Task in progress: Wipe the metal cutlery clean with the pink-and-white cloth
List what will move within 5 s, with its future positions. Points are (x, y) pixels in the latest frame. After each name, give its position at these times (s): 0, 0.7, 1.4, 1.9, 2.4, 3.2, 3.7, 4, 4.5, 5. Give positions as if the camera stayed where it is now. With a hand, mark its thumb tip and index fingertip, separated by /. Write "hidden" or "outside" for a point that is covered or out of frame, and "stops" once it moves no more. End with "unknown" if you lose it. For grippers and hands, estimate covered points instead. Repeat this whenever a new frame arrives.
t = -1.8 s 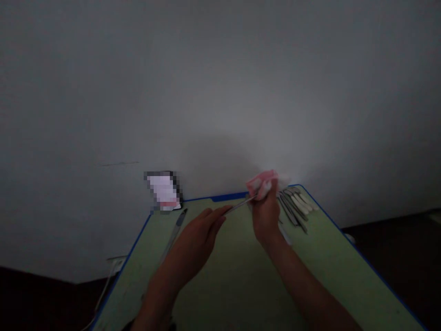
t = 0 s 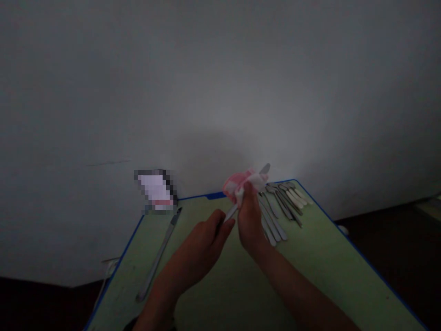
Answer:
pink-and-white cloth: hidden (263, 179) (265, 177) (224, 195) (249, 181) (240, 188) (234, 193) (264, 178) (224, 203) (232, 196)
metal table knife: (240, 201) (237, 212) (238, 210) (232, 195) (231, 213) (235, 213) (235, 205) (232, 213) (234, 200) (239, 199)
left hand: (232, 223)/(228, 232) (223, 231)/(216, 246) (221, 232)/(215, 248) (219, 217)/(218, 241) (214, 230)/(213, 256) (221, 230)/(209, 252) (220, 225)/(208, 246) (215, 235)/(201, 253) (221, 226)/(214, 243) (216, 228)/(217, 242)

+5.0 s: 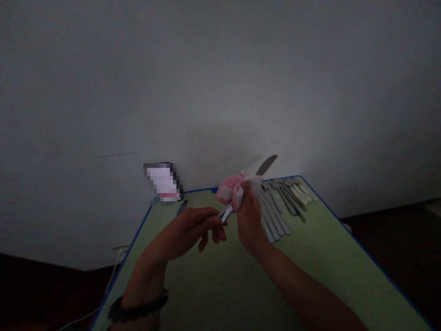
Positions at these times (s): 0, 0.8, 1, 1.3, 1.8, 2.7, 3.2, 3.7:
pink-and-white cloth: (237, 189) (253, 180) (252, 181) (242, 185) (263, 177) (265, 181) (232, 198) (233, 196)
metal table knife: (244, 192) (242, 201) (245, 199) (242, 197) (233, 206) (240, 201) (242, 194) (243, 195)
left hand: (221, 220)/(221, 233) (224, 226)/(213, 243) (228, 220)/(225, 236) (227, 217)/(216, 235) (208, 225)/(194, 244) (214, 221)/(222, 223) (225, 226)/(229, 230) (222, 225)/(221, 239)
right hand: (245, 184)/(234, 200) (264, 174)/(248, 183) (262, 176)/(247, 186) (253, 179)/(242, 193) (274, 171)/(259, 180) (277, 173)/(270, 174) (241, 191)/(233, 198) (239, 193)/(229, 200)

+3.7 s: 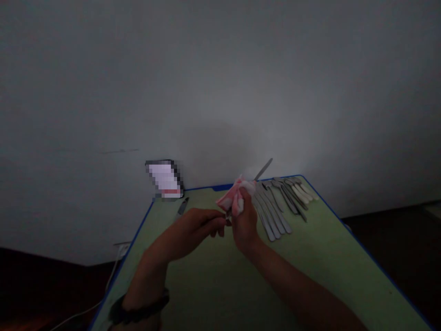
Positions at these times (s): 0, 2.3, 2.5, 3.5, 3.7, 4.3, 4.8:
pink-and-white cloth: (236, 194) (275, 171) (273, 172) (276, 168) (272, 171) (220, 246) (235, 235)
metal table knife: (245, 192) (248, 198) (249, 197) (242, 196) (220, 191) (194, 220) (239, 213)
left hand: (224, 222)/(223, 236) (233, 217)/(225, 229) (234, 217)/(227, 229) (222, 214)/(211, 232) (213, 209)/(210, 228) (193, 230)/(199, 243) (234, 234)/(233, 249)
right hand: (241, 191)/(231, 198) (288, 163)/(275, 166) (283, 166)/(268, 168) (288, 162)/(271, 171) (281, 164)/(270, 173) (227, 226)/(225, 219) (240, 218)/(230, 223)

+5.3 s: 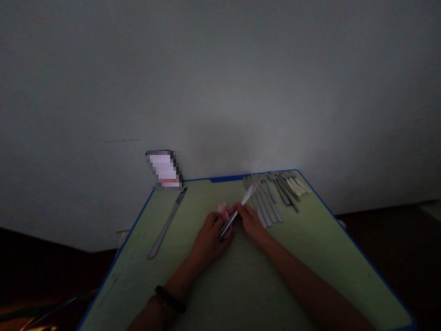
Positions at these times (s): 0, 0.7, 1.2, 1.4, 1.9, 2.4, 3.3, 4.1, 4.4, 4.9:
pink-and-white cloth: (225, 217) (222, 211) (230, 200) (233, 197) (232, 201) (218, 225) (228, 221) (232, 214) (230, 213) (228, 213)
metal table knife: (239, 209) (239, 207) (240, 203) (245, 199) stops
metal table knife: (167, 223) (167, 223) (167, 223) (167, 223) (167, 223) (167, 223) (195, 228) (216, 199) (222, 202) (231, 207)
left hand: (230, 234)/(230, 225) (223, 218)/(224, 212) (232, 211)/(239, 201) (236, 208)/(242, 198) (236, 209)/(231, 189) (211, 218)/(207, 209) (185, 244)/(183, 244) (210, 222)/(213, 209) (215, 225)/(216, 217) (220, 231)/(225, 230)
right hand: (239, 203)/(234, 213) (243, 212)/(240, 203) (251, 225)/(243, 213) (256, 222)/(248, 210) (253, 218)/(247, 207) (224, 229)/(229, 209) (237, 218)/(233, 212) (238, 219)/(237, 208) (239, 217)/(237, 209) (241, 223)/(238, 217)

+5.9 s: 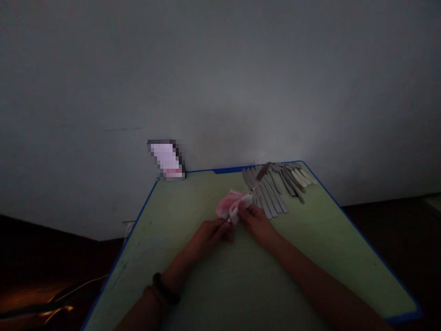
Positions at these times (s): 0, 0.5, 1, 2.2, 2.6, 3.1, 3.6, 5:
right hand: (239, 209)/(237, 209) (234, 215)/(233, 209) (239, 209)/(233, 208) (235, 217)/(231, 211) (235, 215)/(233, 208) (245, 207)/(234, 210) (236, 212)/(234, 205) (237, 210)/(236, 206)

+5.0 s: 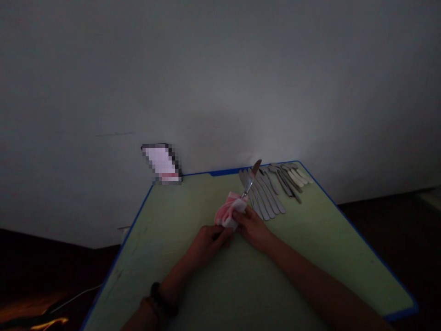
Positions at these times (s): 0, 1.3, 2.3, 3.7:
pink-and-white cloth: (229, 211) (240, 202) (238, 207) (275, 191)
metal table knife: (243, 196) (246, 203) (244, 206) (249, 219)
left hand: (231, 231)/(227, 247) (228, 227)/(228, 238) (232, 232)/(228, 243) (232, 239)/(239, 237)
right hand: (234, 213)/(233, 209) (244, 204)/(239, 201) (244, 204)/(236, 208) (278, 187)/(278, 189)

